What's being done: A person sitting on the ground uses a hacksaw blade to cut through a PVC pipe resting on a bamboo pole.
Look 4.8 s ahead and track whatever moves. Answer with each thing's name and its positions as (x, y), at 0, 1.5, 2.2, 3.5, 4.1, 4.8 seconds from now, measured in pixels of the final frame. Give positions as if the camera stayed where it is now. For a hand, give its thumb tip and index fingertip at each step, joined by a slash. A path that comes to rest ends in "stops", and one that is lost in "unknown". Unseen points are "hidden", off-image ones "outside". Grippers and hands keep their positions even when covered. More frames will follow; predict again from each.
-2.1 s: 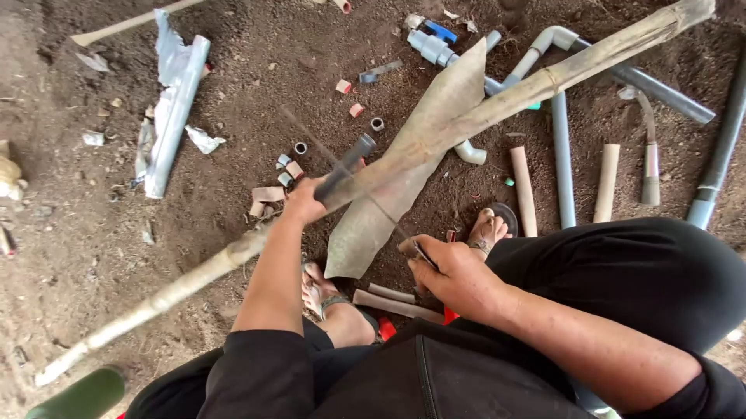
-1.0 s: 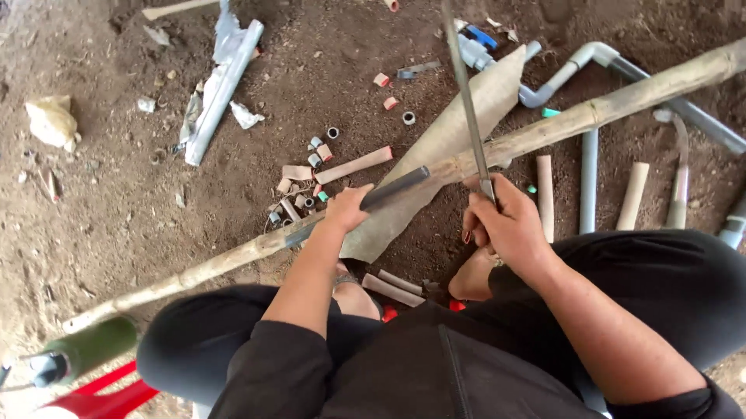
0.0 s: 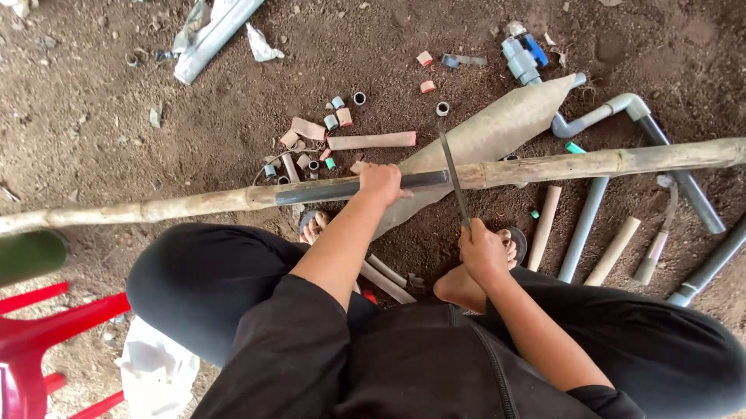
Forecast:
thin metal hacksaw blade: (452, 172) (447, 163) (457, 191) (445, 165) (447, 166) (458, 175)
left hand: (410, 194)/(389, 176) (404, 188)/(403, 187) stops
right hand: (464, 229)/(467, 238) (452, 213)/(459, 212) (458, 254)/(471, 258) (461, 221)/(460, 187) (466, 237)/(465, 196) (472, 237)/(478, 236)

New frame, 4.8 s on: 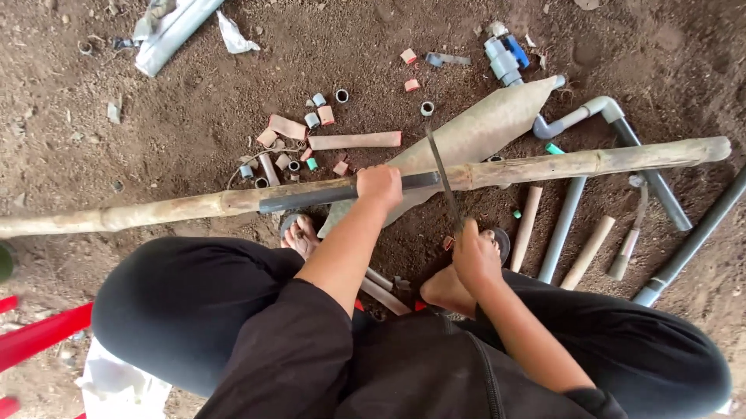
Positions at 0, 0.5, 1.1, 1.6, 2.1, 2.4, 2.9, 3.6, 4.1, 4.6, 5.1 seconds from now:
thin metal hacksaw blade: (443, 176) (442, 196) (430, 158) (436, 164) (435, 159) (449, 131) (443, 188) (438, 186) (445, 146) (438, 179) (437, 175)
right hand: (457, 238)/(463, 236) (454, 260)/(462, 266) (436, 217)/(443, 216) (441, 231)/(449, 219) (441, 222)/(449, 207) (450, 195)/(457, 202) (454, 249)/(466, 254) (450, 246)/(457, 244) (446, 177)/(450, 177) (449, 238)/(458, 247) (440, 245)/(445, 240)

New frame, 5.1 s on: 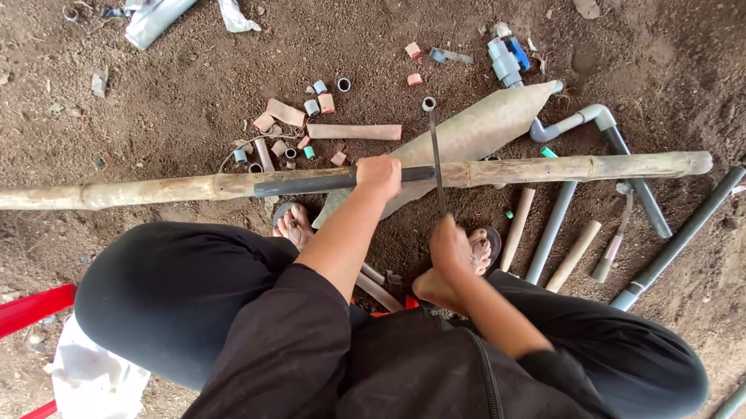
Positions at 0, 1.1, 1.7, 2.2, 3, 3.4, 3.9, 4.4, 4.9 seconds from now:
thin metal hacksaw blade: (437, 165) (437, 165) (434, 147) (433, 148) (442, 179) (427, 156) (423, 148) (437, 164) (429, 167)
right hand: (437, 234)/(441, 229) (447, 231)/(453, 238) (439, 207)/(441, 211) (438, 200)/(442, 204) (454, 238)/(461, 246) (441, 202)/(442, 206) (433, 188)/(434, 191) (454, 226)/(458, 236) (442, 230)/(445, 230)

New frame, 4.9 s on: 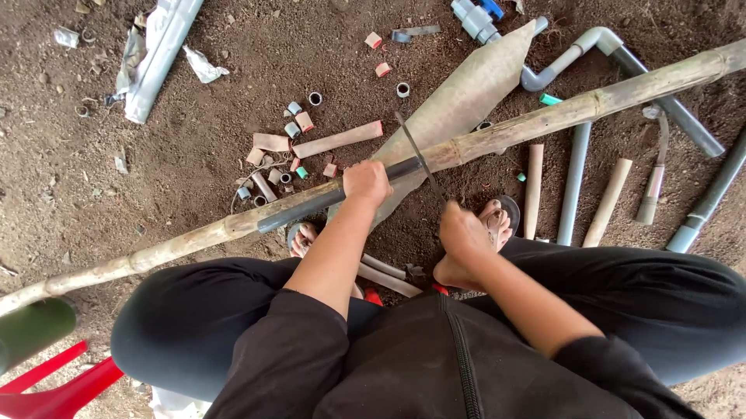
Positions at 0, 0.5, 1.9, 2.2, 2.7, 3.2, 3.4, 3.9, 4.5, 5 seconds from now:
thin metal hacksaw blade: (421, 158) (419, 144) (434, 176) (427, 159) (421, 132) (435, 166) (431, 165) (427, 145) (424, 132) (425, 138)
right hand: (448, 220)/(451, 219) (441, 208)/(448, 193) (458, 236)/(466, 240) (445, 203)/(450, 204) (436, 177)/(451, 170) (452, 224)/(465, 233) (452, 221)/(462, 230) (445, 211)/(454, 215) (441, 188)/(448, 184) (441, 201)/(448, 185)

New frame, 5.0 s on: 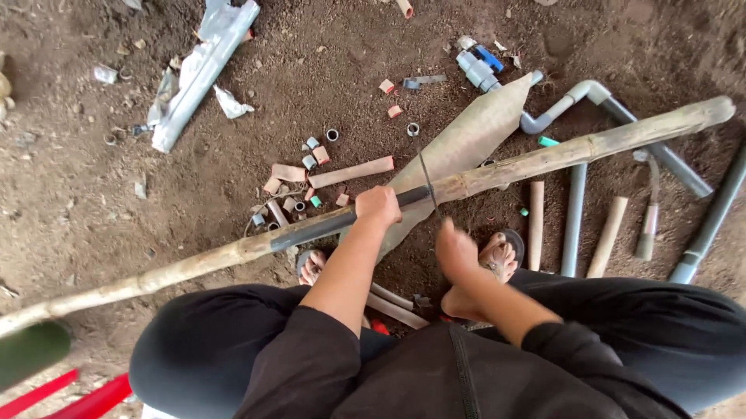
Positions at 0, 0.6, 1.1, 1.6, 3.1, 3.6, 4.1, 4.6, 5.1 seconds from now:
thin metal hacksaw blade: (427, 176) (437, 175) (429, 190) (421, 175) (431, 196) (424, 182) (425, 192) (425, 201) (422, 174)
left hand: (392, 214)/(385, 207) (393, 209)/(382, 197) (392, 209)/(383, 198) (389, 208)/(382, 200) (401, 209)/(389, 188) (399, 210)/(384, 193) (394, 214)/(381, 196) (384, 209)/(378, 201) (380, 209)/(375, 202)
right hand: (442, 235)/(449, 221) (447, 225)/(459, 230) (456, 241)/(467, 246) (438, 221)/(441, 221) (454, 250)/(463, 257) (443, 233)/(446, 233) (449, 251)/(454, 255) (447, 262)/(454, 265) (437, 226)/(446, 233)

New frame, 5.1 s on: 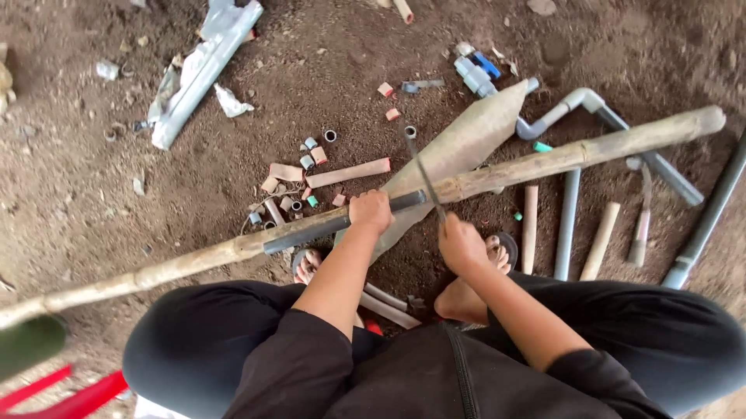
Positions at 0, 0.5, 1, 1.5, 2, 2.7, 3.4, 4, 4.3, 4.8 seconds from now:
thin metal hacksaw blade: (424, 175) (420, 190) (408, 182) (415, 184) (419, 176) (421, 175) (425, 182) (414, 164) (420, 173) (422, 177)
left hand: (383, 210)/(379, 203) (390, 215)/(377, 202) (393, 213)/(373, 200) (390, 210)/(376, 197) (391, 200)/(376, 187) (389, 202)/(381, 190) (386, 209)/(382, 200) stops
right hand: (441, 227)/(450, 234) (449, 241)/(453, 251) (434, 225)/(437, 232) (434, 218)/(433, 228) (459, 235)/(459, 238) (447, 232)/(451, 237) (447, 239)/(457, 247) (429, 215)/(436, 222) (434, 224)/(442, 221) (444, 226)/(454, 226)

